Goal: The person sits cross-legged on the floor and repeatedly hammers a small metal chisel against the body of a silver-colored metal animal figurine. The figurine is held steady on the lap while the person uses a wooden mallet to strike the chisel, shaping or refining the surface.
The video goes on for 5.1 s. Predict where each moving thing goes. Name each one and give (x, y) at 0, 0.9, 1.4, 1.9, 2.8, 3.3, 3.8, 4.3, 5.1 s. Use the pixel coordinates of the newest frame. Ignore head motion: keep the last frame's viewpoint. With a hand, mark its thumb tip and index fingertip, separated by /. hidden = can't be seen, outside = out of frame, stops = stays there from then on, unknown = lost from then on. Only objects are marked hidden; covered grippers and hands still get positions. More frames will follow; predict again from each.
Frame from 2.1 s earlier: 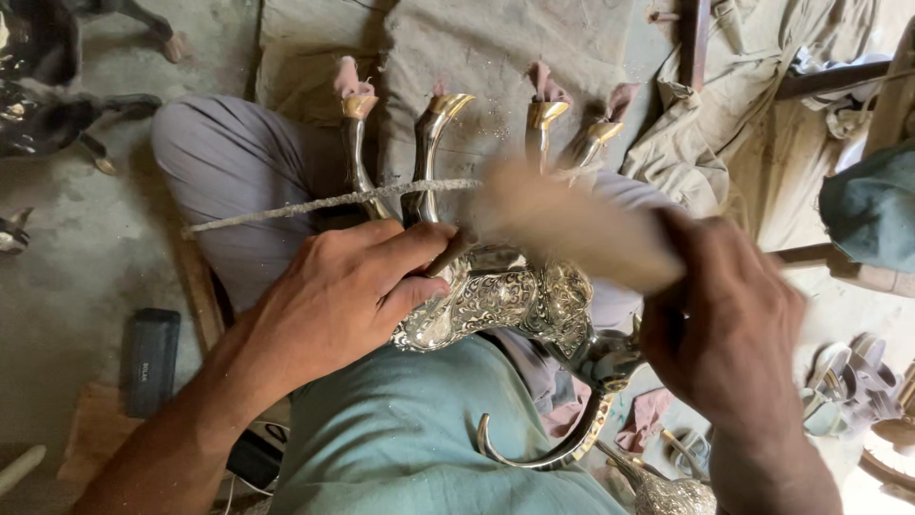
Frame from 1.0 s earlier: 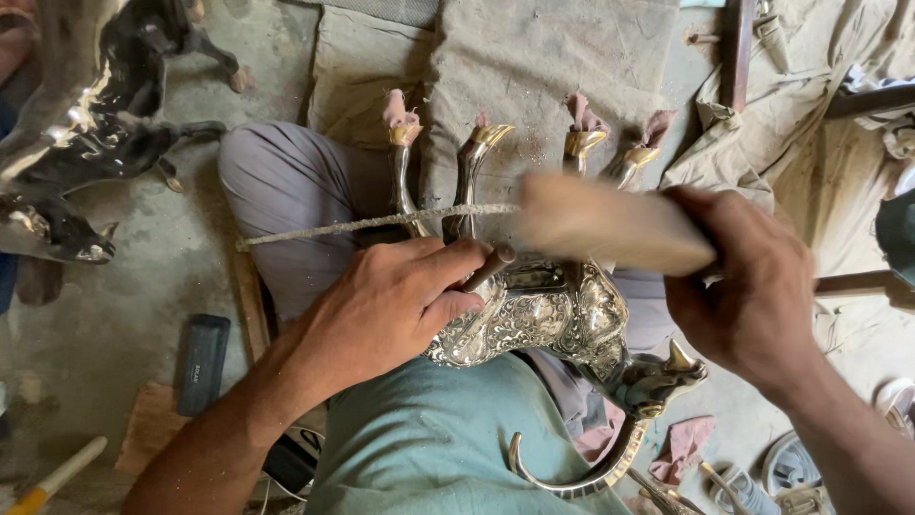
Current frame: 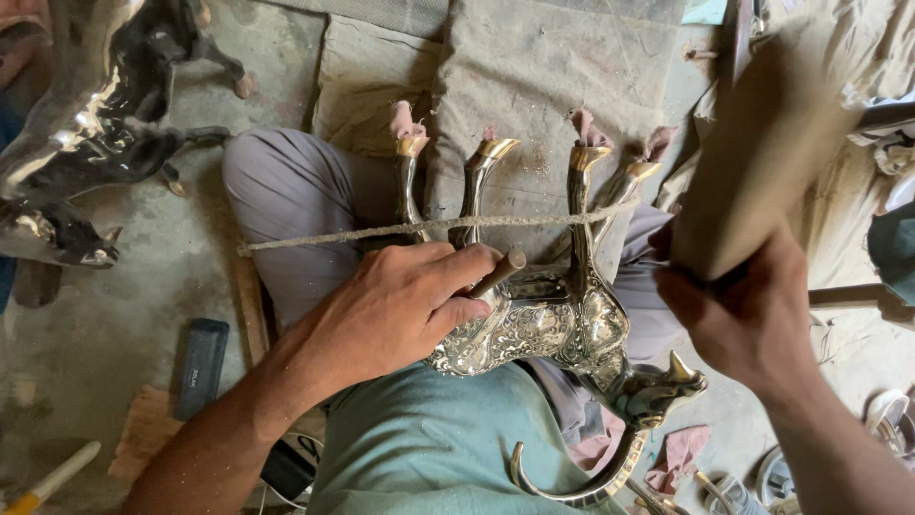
wooden mallet: (746, 172) (681, 237) (681, 272) (659, 267) (659, 285) (519, 247) (581, 297) (594, 277) (525, 246)
small metal chisel: (496, 275) (502, 264) (507, 269) (352, 257) (403, 293) (413, 292) hidden hidden hidden
left hand: (487, 313)/(486, 267) (492, 304)/(503, 266) (494, 302)/(503, 263) (392, 273)/(364, 245) (441, 298)/(417, 290) (442, 294)/(421, 280) (445, 301)/(424, 278) (451, 297)/(435, 279) (458, 301)/(443, 288)
right hand: (664, 263)/(667, 221) (690, 295)/(703, 228) (697, 300)/(710, 258) (674, 314)/(691, 280) (710, 273)/(656, 217) (655, 253)/(582, 220) (617, 254)/(575, 213) (644, 260)/(605, 213) (691, 265)/(637, 224)

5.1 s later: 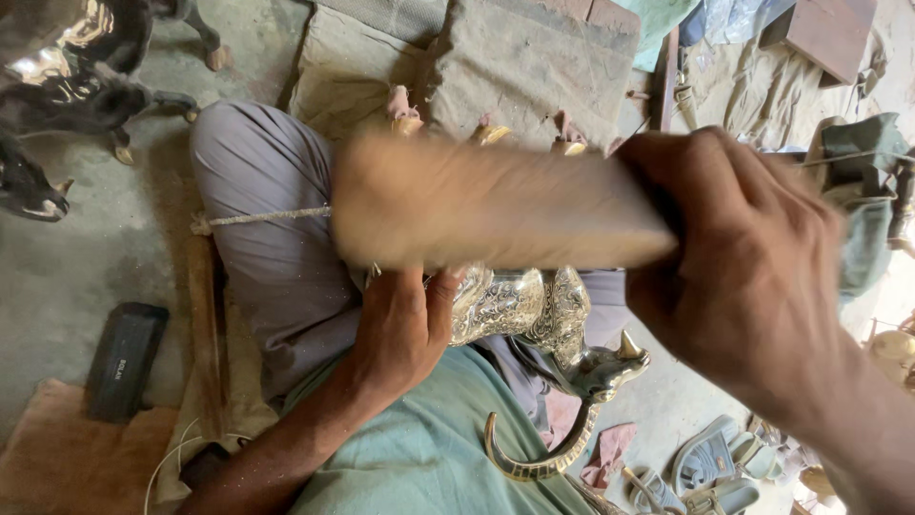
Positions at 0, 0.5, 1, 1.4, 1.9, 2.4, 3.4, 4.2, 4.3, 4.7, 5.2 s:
wooden mallet: (536, 207) (547, 230) (549, 209) (541, 214) (543, 225) (511, 196) (636, 182) (669, 188) (659, 191) (615, 200) (536, 249)
small metal chisel: hidden hidden (421, 264) (424, 262) (427, 259) (431, 256) (457, 244) (512, 261) (511, 260) (510, 265) hidden
left hand: (459, 269)/(443, 259) (428, 271)/(418, 251) (448, 269)/(433, 260) (446, 268)/(434, 259) (446, 265)/(434, 247) (449, 273)/(439, 266) (476, 277)/(461, 235) (504, 293)/(507, 251) (506, 292)/(507, 250) (504, 298)/(504, 261) (507, 301)/(511, 265)
right hand: (667, 220)/(633, 183) (680, 249)/(661, 185) (617, 182)/(587, 149) (610, 202)/(597, 168) (628, 192)/(592, 173) (586, 182)/(561, 121) (644, 275)/(684, 247) (603, 279)/(606, 262) (595, 281)/(602, 255) (595, 292)/(616, 253) (588, 306)/(609, 261)

